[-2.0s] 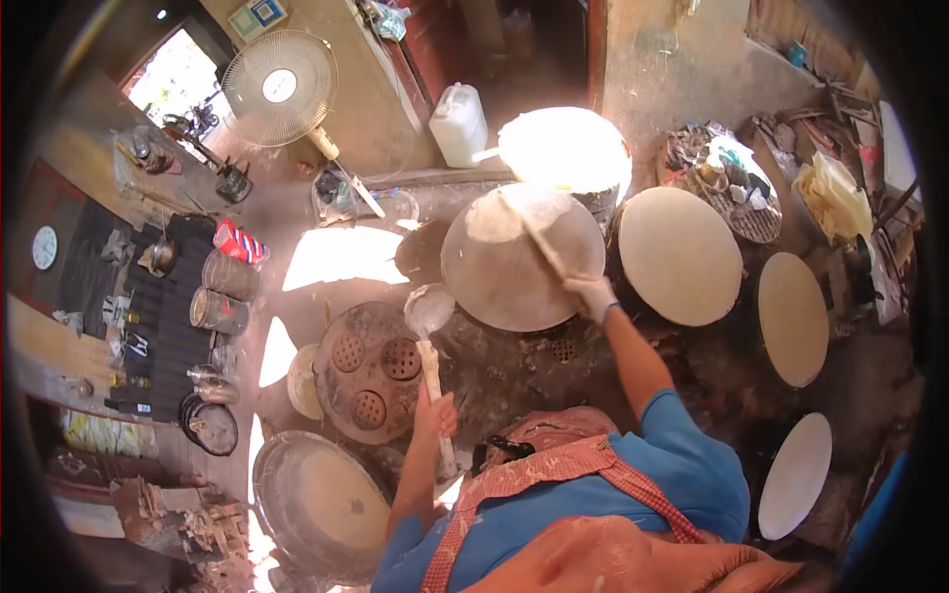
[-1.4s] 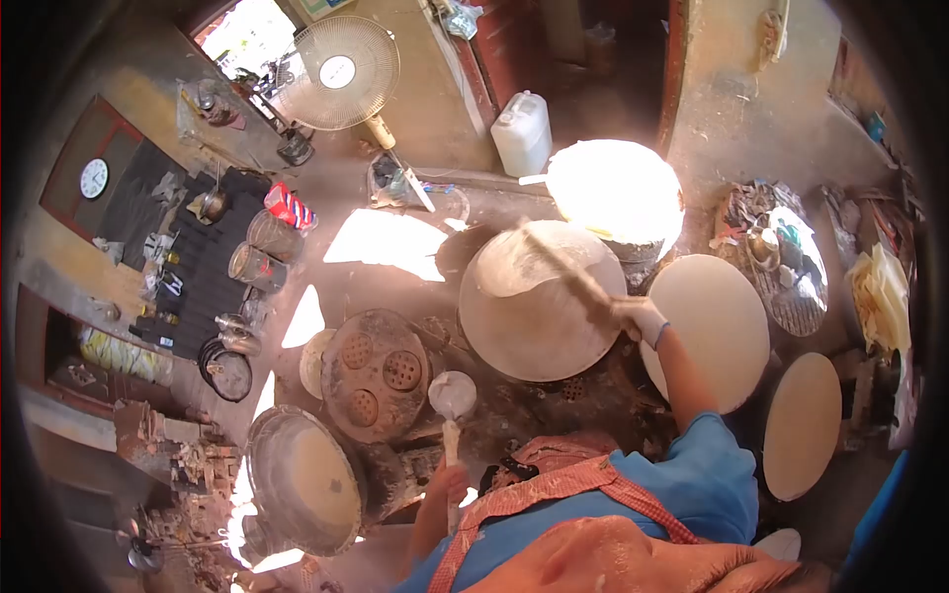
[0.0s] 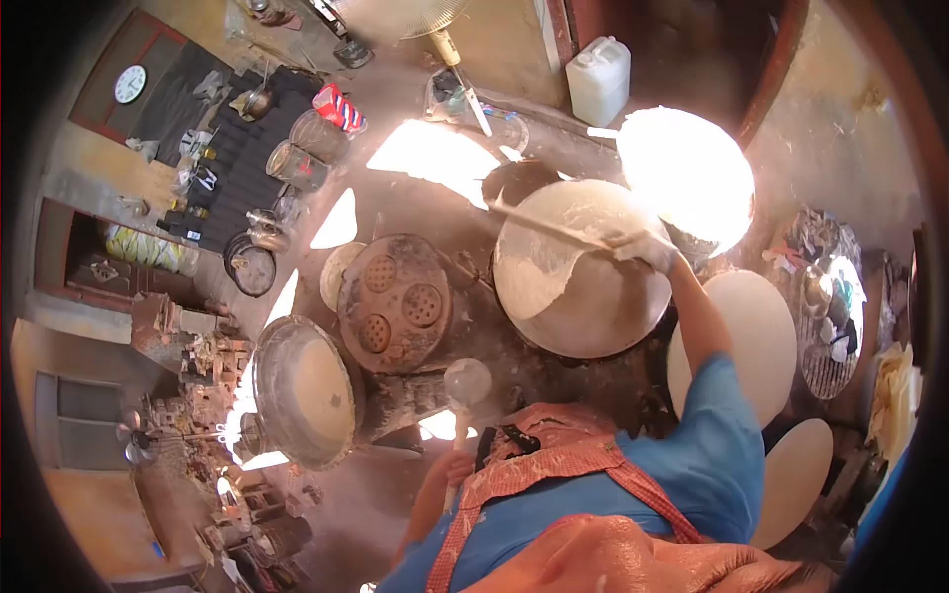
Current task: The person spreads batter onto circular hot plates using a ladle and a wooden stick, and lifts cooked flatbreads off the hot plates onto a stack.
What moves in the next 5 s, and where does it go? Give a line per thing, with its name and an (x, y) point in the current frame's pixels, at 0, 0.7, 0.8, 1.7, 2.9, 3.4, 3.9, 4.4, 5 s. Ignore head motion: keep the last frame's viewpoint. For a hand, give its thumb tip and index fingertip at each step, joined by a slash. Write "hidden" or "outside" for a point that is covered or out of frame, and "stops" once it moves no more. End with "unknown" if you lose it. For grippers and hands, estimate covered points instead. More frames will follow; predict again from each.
metal ladle with batter-coated handle: (463, 423) (439, 426) (432, 425) (404, 453) (448, 434) (429, 422) (453, 374) (515, 331) (477, 396)
flat wooden spreading stick: (560, 231) (583, 319) (629, 358) (546, 384) (645, 286) (582, 313) (614, 329) (607, 372) (570, 392)
left hand: (472, 448)/(476, 432) (436, 460)/(443, 440) (426, 458)/(435, 439) (392, 478)/(408, 461) (444, 458)/(453, 445) (421, 440)/(434, 427) (447, 389)/(435, 398) (533, 342)/(522, 333) (460, 415)/(481, 402)
right hand: (621, 255)/(614, 248) (662, 336)/(656, 332) (700, 394)/(693, 386) (550, 421)/(560, 413) (640, 336)/(641, 328) (584, 383)/(593, 368) (633, 374)/(639, 361) (610, 413)/(616, 414) (576, 434)/(579, 437)

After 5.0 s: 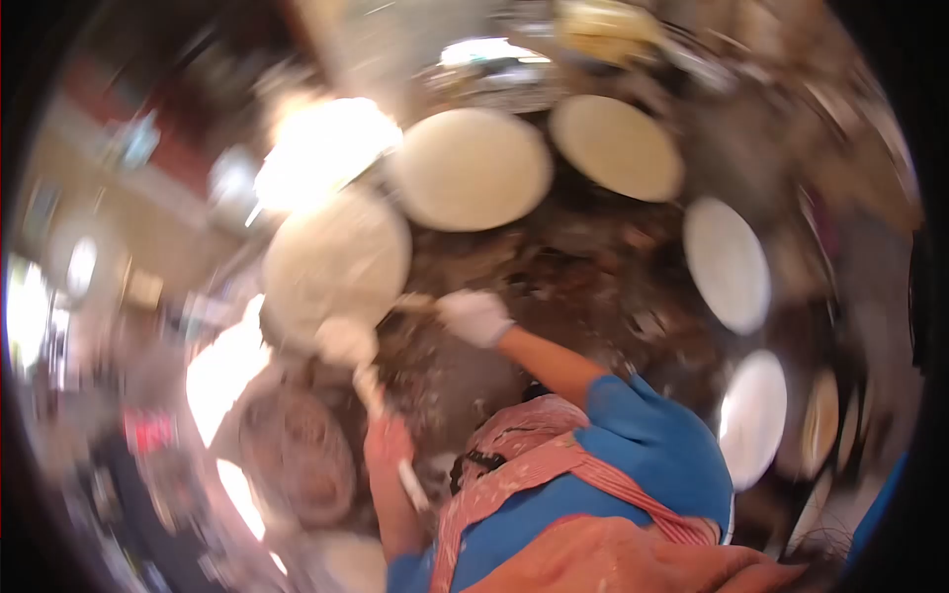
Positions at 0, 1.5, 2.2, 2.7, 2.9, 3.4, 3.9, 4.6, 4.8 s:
metal ladle with batter-coated handle: (369, 390) (686, 355) (686, 414) (678, 398) (682, 393) (687, 397) (692, 408) (686, 392) (687, 369)
flat wooden spreading stick: (403, 305) (741, 472) (744, 458) (719, 484) (721, 475) (727, 467) (743, 454) (742, 421) (787, 409)
left hand: (381, 414)/(380, 390) (677, 355)/(688, 366) (677, 418)/(686, 419) (667, 402)/(677, 403) (672, 397)/(682, 397) (676, 401)/(685, 402) (681, 414)/(690, 413) (675, 399)/(684, 396) (675, 376)/(684, 376)
right hand: (448, 314)/(454, 313) (698, 506)/(694, 507) (718, 490)/(705, 495) (681, 507)/(666, 510) (683, 499)/(667, 502) (690, 490)/(679, 495) (710, 483)/(697, 489) (726, 440)/(713, 444) (766, 426)/(754, 428)

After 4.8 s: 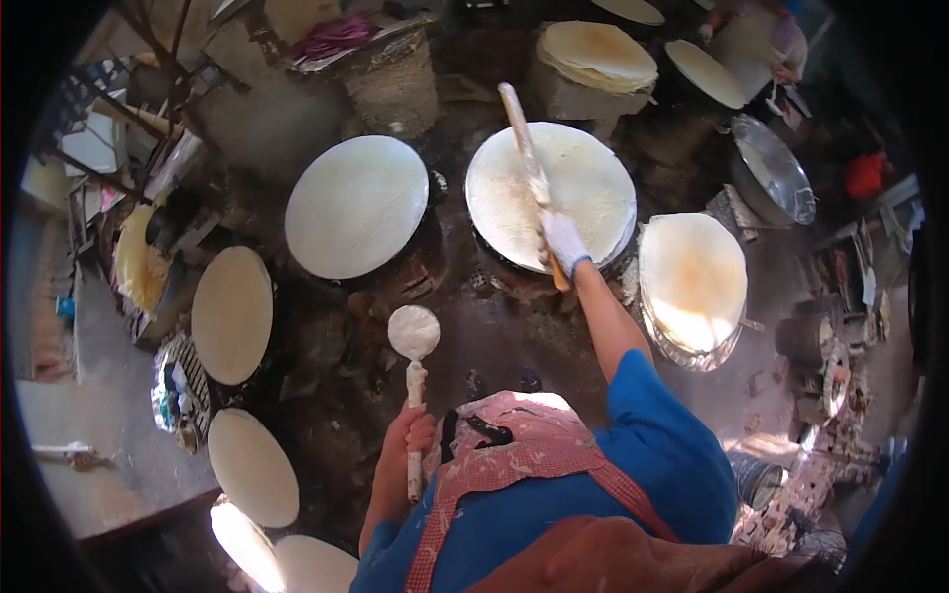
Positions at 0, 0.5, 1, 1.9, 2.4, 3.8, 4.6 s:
metal ladle with batter-coated handle: (415, 382) (431, 367) (478, 386) (430, 385) (407, 355) (515, 346) (488, 501)
flat wooden spreading stick: (532, 170) (625, 282) (601, 329) (478, 201) (551, 2) (761, 315) (384, 348)
thin round flatbread: (552, 196) (552, 196) (552, 196) (547, 182) (587, 100) (693, 277) hidden
left hand: (418, 407)/(423, 387) (425, 400)/(430, 376) (477, 400)/(471, 410) (434, 403)/(434, 391) (409, 376)/(410, 365) (504, 370)/(521, 357) (510, 494)/(500, 493)
right hand: (545, 215)/(542, 235) (625, 347)/(625, 349) (640, 390)/(651, 387) (556, 212)/(558, 207) (633, 65)/(637, 62) (730, 338)/(725, 340) (473, 343)/(467, 336)

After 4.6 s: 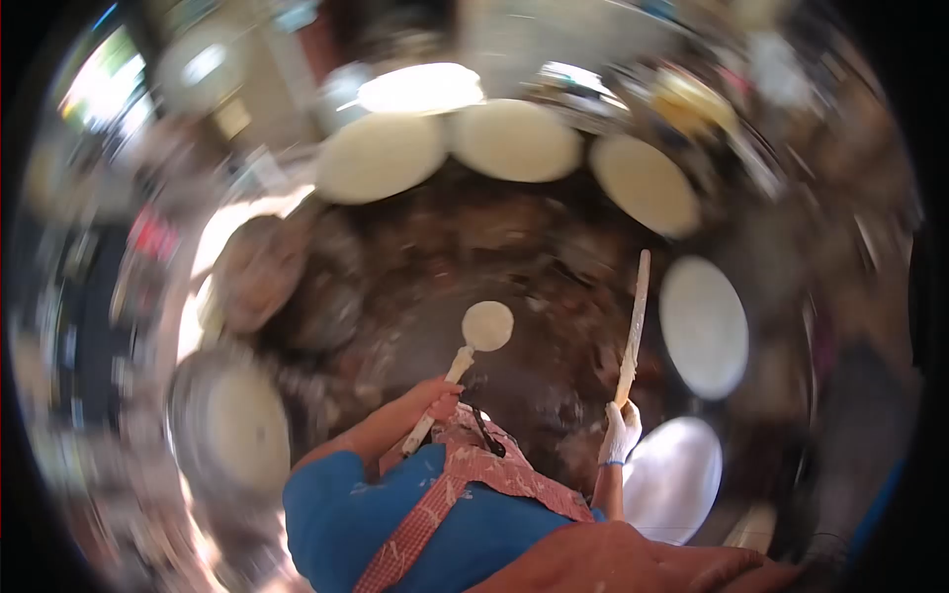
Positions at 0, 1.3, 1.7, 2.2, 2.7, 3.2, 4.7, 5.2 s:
metal ladle with batter-coated handle: (461, 363) (248, 498) (254, 495) (200, 480) (92, 519) (154, 410) (705, 489) (680, 396)
flat wooden spreading stick: (636, 329) (237, 441) (244, 460) (224, 451) (91, 420) (230, 380) (683, 561) (659, 533)
left hand: (462, 388)/(462, 377) (254, 493)/(252, 495) (261, 491)/(255, 492) (206, 481)/(206, 476) (100, 518)/(91, 511) (174, 442)/(166, 422) (695, 471)/(716, 481) (653, 398)/(672, 395)
right hand: (616, 403)/(618, 399) (249, 427)/(255, 417) (251, 447)/(256, 437) (251, 448)/(257, 437) (151, 422)/(155, 416) (302, 423)/(309, 416) (618, 553)/(620, 554) (626, 540)/(630, 546)

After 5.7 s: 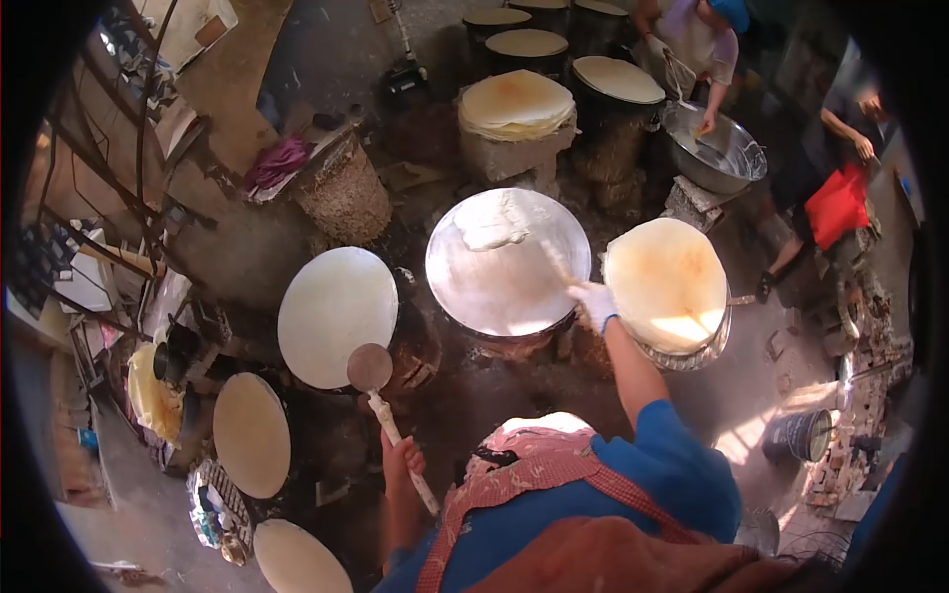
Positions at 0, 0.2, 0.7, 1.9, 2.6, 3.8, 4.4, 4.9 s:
metal ladle with batter-coated handle: (383, 412) (408, 408) (438, 429) (449, 445) (445, 455) (416, 500) (449, 471) (471, 452)
flat wooden spreading stick: (549, 255) (512, 253) (542, 213) (522, 267) (482, 250) (529, 358) (579, 272) (554, 209)
left hand: (409, 438)/(387, 419) (429, 434)/(415, 415) (459, 442)/(449, 435) (464, 453)/(465, 465) (459, 467)/(460, 468) (428, 518)/(424, 516) (462, 488)/(455, 480) (481, 471)/(476, 488)
right hand: (568, 290)/(565, 282) (561, 289)/(555, 282) (583, 252)/(576, 250) (593, 253)/(581, 253) (551, 242)/(539, 239) (551, 388)/(557, 379) (599, 313)/(601, 308) (585, 248)/(585, 241)

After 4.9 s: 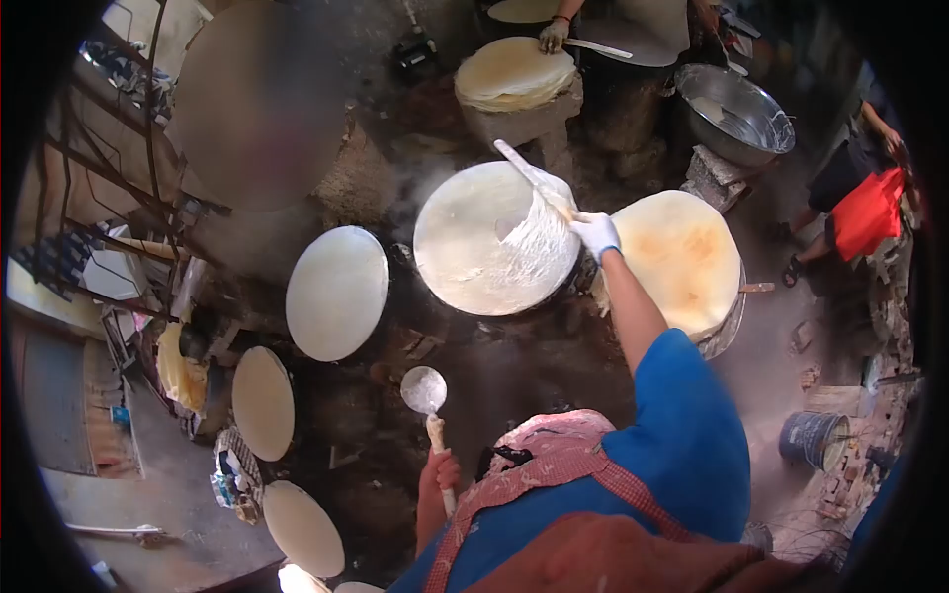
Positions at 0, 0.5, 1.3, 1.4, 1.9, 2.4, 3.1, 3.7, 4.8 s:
metal ladle with batter-coated handle: (434, 430) (407, 437) (422, 336) (432, 312) (456, 322) (407, 406) (398, 529) (408, 575) outside
flat wooden spreading stick: (538, 182) (544, 247) (573, 255) (560, 273) (534, 300) (427, 379) (320, 452) (344, 524) (236, 580)
thin round flatbread: (302, 529) (302, 529) (302, 529) (302, 529) (302, 529) (302, 529) (302, 529) (302, 529) (263, 536)
left hand: (443, 449)/(435, 465) (414, 453)/(409, 459) (434, 346)/(421, 362) (447, 322)/(435, 336) (467, 331)/(459, 349) (419, 437)/(416, 411) (405, 528)/(404, 527) (415, 574)/(413, 574) outside
right hand: (572, 224)/(574, 217) (567, 305)/(567, 297) (595, 296)/(600, 289) (597, 306)/(603, 299) (575, 358)/(582, 351) (595, 332)/(612, 320) (355, 429)/(355, 418) (352, 485)/(346, 478) (232, 535)/(230, 529)

